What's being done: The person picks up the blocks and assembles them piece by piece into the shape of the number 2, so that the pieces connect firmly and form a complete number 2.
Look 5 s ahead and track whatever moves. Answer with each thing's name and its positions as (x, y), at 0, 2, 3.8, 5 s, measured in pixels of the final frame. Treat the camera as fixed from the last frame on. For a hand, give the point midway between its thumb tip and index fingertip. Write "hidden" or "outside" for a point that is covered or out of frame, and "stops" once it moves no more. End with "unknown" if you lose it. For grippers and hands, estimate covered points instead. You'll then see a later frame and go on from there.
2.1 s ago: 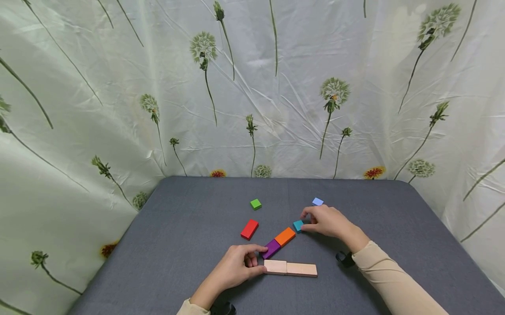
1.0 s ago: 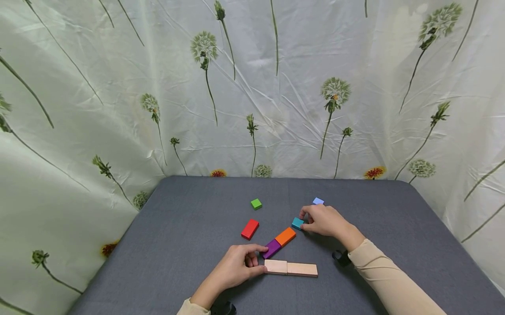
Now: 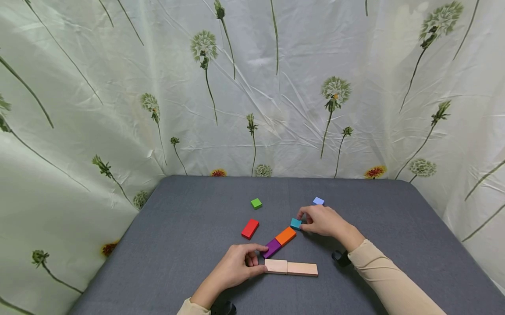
right hand: (298, 227) (297, 227) (319, 210) (322, 206)

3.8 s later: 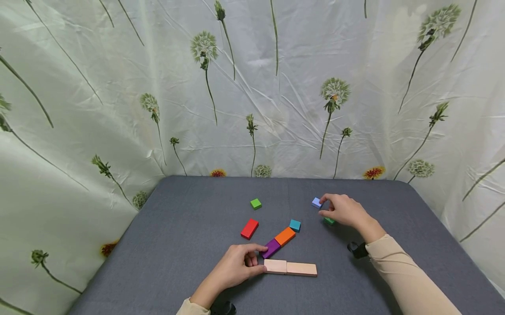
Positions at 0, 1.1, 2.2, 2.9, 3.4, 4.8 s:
light blue square block: (317, 202) (317, 202) (313, 205) (307, 208) (301, 210) (295, 215)
right hand: (319, 210) (321, 207) (316, 208) (309, 211) (304, 213) (297, 217)

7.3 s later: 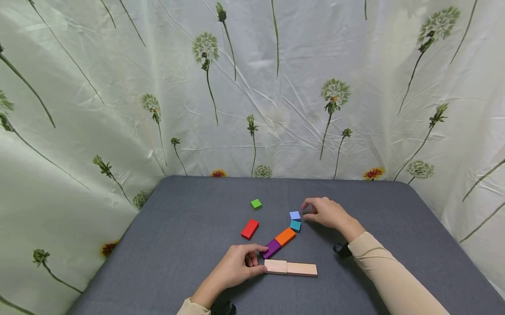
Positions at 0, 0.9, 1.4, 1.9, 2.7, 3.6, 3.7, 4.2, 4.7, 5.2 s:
dark green square block: hidden (328, 221) (330, 217) (331, 218) (323, 213) (314, 207) (313, 206) (307, 204) (301, 203) (295, 204)
right hand: (302, 216) (319, 215) (326, 219) (330, 222) (324, 217) (315, 209) (314, 209) (307, 206) (301, 205) (294, 205)

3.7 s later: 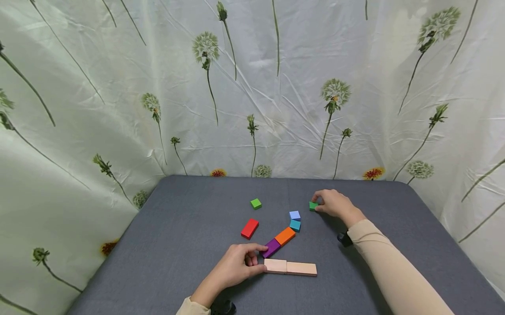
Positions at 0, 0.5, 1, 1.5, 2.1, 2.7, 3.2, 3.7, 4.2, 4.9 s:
dark green square block: (313, 206) (307, 203) (301, 203) (295, 203) (293, 204) (293, 206) (292, 206) (288, 206) stops
right hand: (313, 208) (307, 206) (300, 205) (294, 205) (292, 204) (292, 205) (292, 206) (288, 207) stops

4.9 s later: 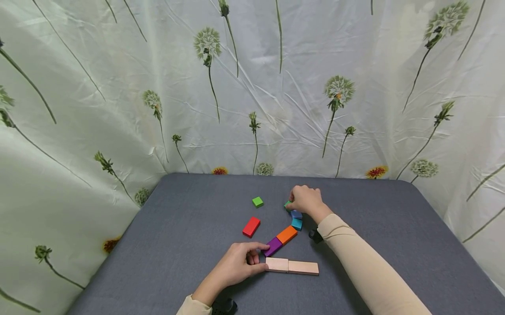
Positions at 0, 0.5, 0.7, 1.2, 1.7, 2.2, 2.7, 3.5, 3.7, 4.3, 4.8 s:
red rectangular block: (252, 227) (252, 227) (252, 227) (252, 227) (252, 227) (252, 227) (252, 227) (251, 227) (251, 227) (253, 225) (260, 216)
right hand: (287, 208) (287, 208) (287, 208) (287, 208) (287, 208) (282, 206) (265, 214) (250, 224) (251, 226) (254, 226) (262, 217)

